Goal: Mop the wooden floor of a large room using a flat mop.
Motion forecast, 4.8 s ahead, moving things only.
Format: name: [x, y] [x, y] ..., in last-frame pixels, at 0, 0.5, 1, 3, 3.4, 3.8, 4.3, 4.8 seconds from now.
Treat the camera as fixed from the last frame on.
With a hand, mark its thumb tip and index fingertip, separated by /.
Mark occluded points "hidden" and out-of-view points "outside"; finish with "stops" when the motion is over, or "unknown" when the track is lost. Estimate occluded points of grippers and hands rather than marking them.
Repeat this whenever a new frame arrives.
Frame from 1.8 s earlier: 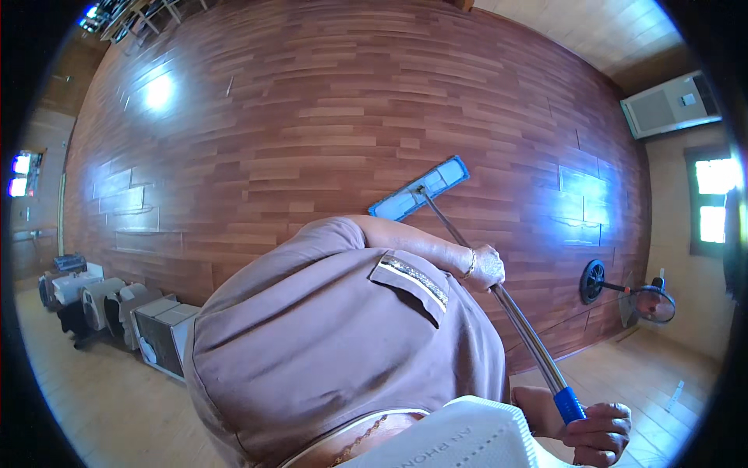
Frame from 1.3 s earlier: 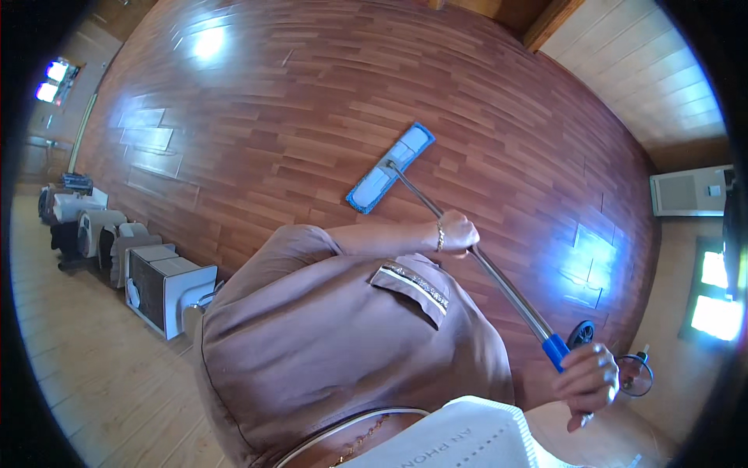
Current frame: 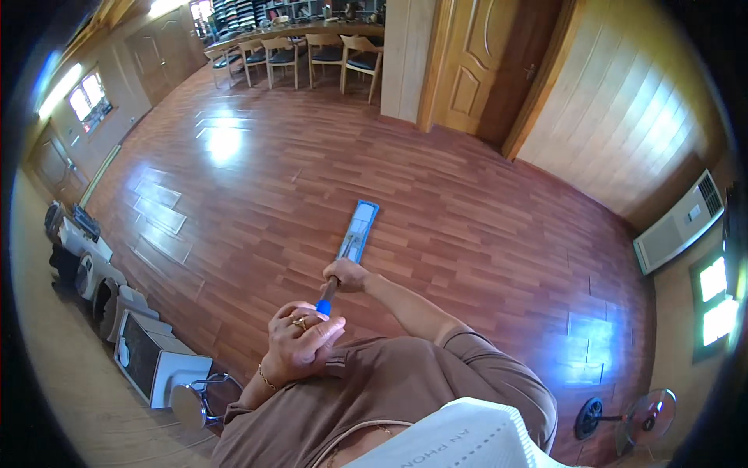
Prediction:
blue flat mop with metal handle: [344, 254] [400, 280] [499, 337] [528, 315] [492, 308] [492, 304] [487, 293] [479, 289]
left hand: [339, 330]/[341, 322] [277, 313]/[277, 305] [423, 321]/[444, 309] [535, 422]/[540, 408] [600, 454]/[605, 439] outside [541, 456]/[538, 453] [557, 411]/[547, 414]
right hand: [330, 287]/[333, 281] [347, 303]/[352, 299] [445, 331]/[450, 330] [464, 335]/[474, 332] [428, 342]/[443, 339] [434, 340]/[449, 338] [431, 335]/[446, 333] [421, 329]/[436, 328]

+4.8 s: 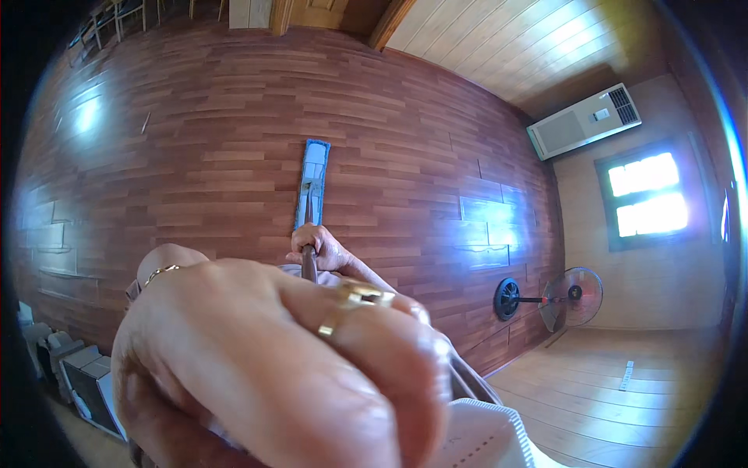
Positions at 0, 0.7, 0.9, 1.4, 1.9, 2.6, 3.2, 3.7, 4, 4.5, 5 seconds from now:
blue flat mop with metal handle: [309, 215] [265, 201] [285, 187] [392, 178] [454, 215] [469, 206] [421, 160] [413, 171] [390, 168] [361, 167] [271, 187]
left hand: outside [138, 398]/[122, 362] [150, 344]/[142, 308] [321, 232]/[325, 213] [464, 225]/[478, 211] [479, 222]/[492, 215] [526, 252]/[522, 242] [467, 217]/[467, 208] [423, 218]/[420, 215] [407, 205]/[393, 206] [325, 199]/[315, 210]
right hand: [285, 263]/[302, 256] [229, 244]/[231, 237] [241, 221]/[251, 217] [338, 193]/[347, 195] [429, 216]/[432, 224] [443, 207]/[451, 214] [393, 200]/[405, 197] [528, 223]/[522, 202] [571, 264]/[561, 242] [561, 259]/[543, 246] [498, 223]/[466, 203]

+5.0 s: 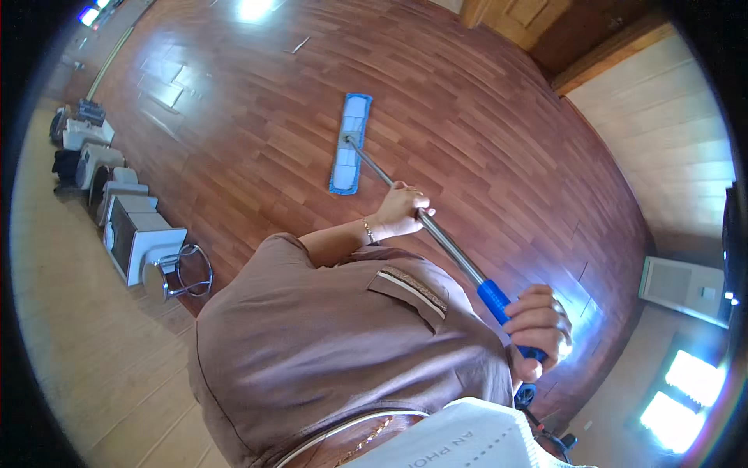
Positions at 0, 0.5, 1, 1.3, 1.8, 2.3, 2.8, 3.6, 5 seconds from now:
blue flat mop with metal handle: [386, 178] [306, 187] [389, 158] [468, 143] [450, 104] [349, 67] [284, 97] [393, 71] [433, 28]
left hand: [431, 212]/[417, 215] [359, 201]/[346, 209] [441, 197]/[431, 198] [491, 197]/[487, 192] [472, 151]/[473, 150] [381, 104]/[376, 101] [323, 119]/[314, 122] [419, 126]/[416, 123] [444, 68]/[443, 68]
right hand: [523, 374]/[520, 333] [445, 284]/[443, 284] [575, 288]/[571, 287] [604, 296]/[602, 287] [561, 206]/[559, 212] [437, 120]/[435, 118] [378, 97]/[382, 103] [549, 139]/[528, 142] [473, 70]/[473, 68]

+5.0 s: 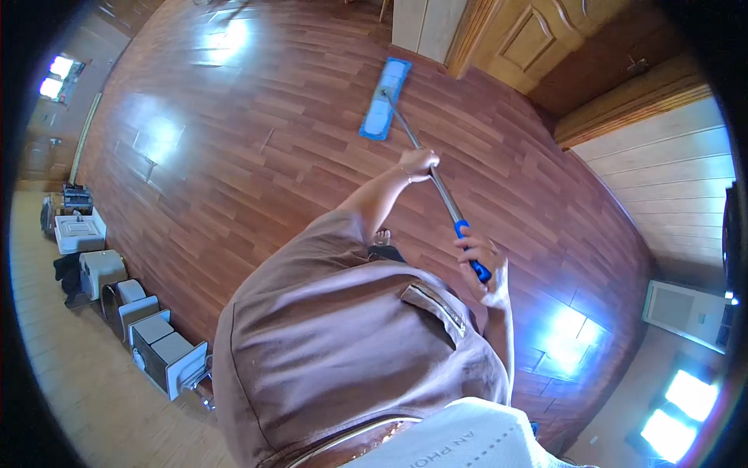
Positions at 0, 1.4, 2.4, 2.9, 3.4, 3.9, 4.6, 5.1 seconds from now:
blue flat mop with metal handle: [415, 142] [457, 274] [399, 272] [486, 289] [478, 351] [476, 371] [530, 337] [542, 375]
left hand: [432, 171]/[431, 170] [437, 270]/[434, 224] outside [419, 460]/[423, 438] [434, 438]/[455, 411] [450, 443]/[449, 431] [498, 422]/[505, 423] [510, 431]/[515, 430]
right hand: [464, 265]/[464, 262] [477, 362]/[475, 331] [366, 251]/[374, 247] [446, 260]/[459, 268] [461, 319]/[466, 327] [461, 344]/[467, 346] [509, 300]/[515, 299] [525, 345]/[531, 348]

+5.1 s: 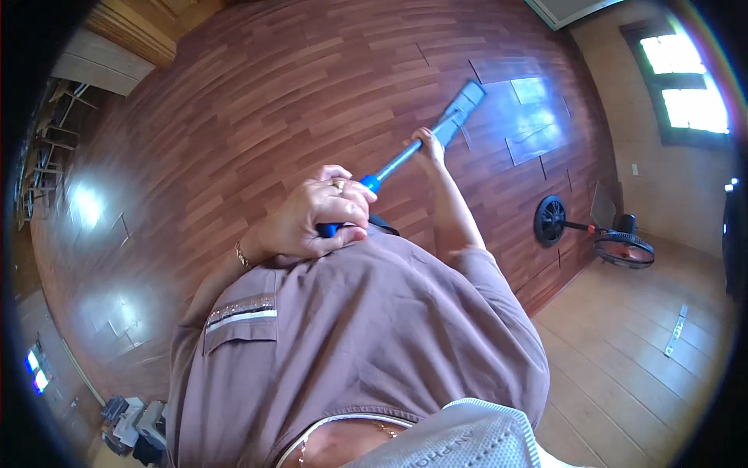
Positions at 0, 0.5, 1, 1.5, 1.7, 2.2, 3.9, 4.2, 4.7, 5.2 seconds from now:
blue flat mop with metal handle: [414, 147] [440, 239] [453, 241] [473, 153] [456, 131] [386, 127] [316, 175] [273, 242] [288, 285] [286, 261]
left hand: [361, 238]/[362, 231] [398, 278]/[397, 270] [430, 277]/[430, 265] [469, 209]/[470, 202] [466, 192]/[468, 189] [481, 240]/[465, 221] [376, 152]/[365, 157] [327, 190]/[318, 205] [296, 252]/[293, 264] [295, 231]/[288, 248]
right hand: [404, 146]/[415, 143] [436, 226]/[443, 231] [442, 228]/[445, 232] [452, 153]/[460, 145] [437, 129]/[444, 123] [362, 132]/[366, 125] [601, 223]/[569, 205] [528, 283]/[497, 241] [420, 304]/[403, 288] [442, 321]/[424, 291]

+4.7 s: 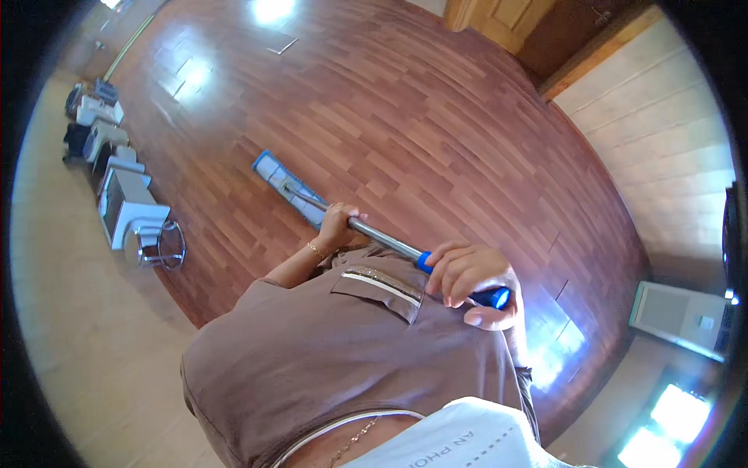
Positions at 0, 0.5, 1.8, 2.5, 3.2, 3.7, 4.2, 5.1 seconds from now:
blue flat mop with metal handle: [358, 225] [386, 211] [570, 239] [587, 221] [558, 154] [517, 123] [497, 89] [418, 28]
left hand: [366, 219]/[353, 223] [387, 208]/[369, 210] [528, 281]/[530, 280] [550, 266]/[548, 270] [540, 193]/[537, 194] [504, 166]/[500, 166] [491, 130]/[487, 132] [426, 68]/[424, 67]
right hand: [467, 324]/[465, 306] [480, 344]/[484, 318] [579, 350]/[577, 348] [596, 289]/[585, 298] [558, 227]/[562, 225] [534, 220]/[546, 216] [517, 163]/[520, 153] [468, 64]/[465, 58]

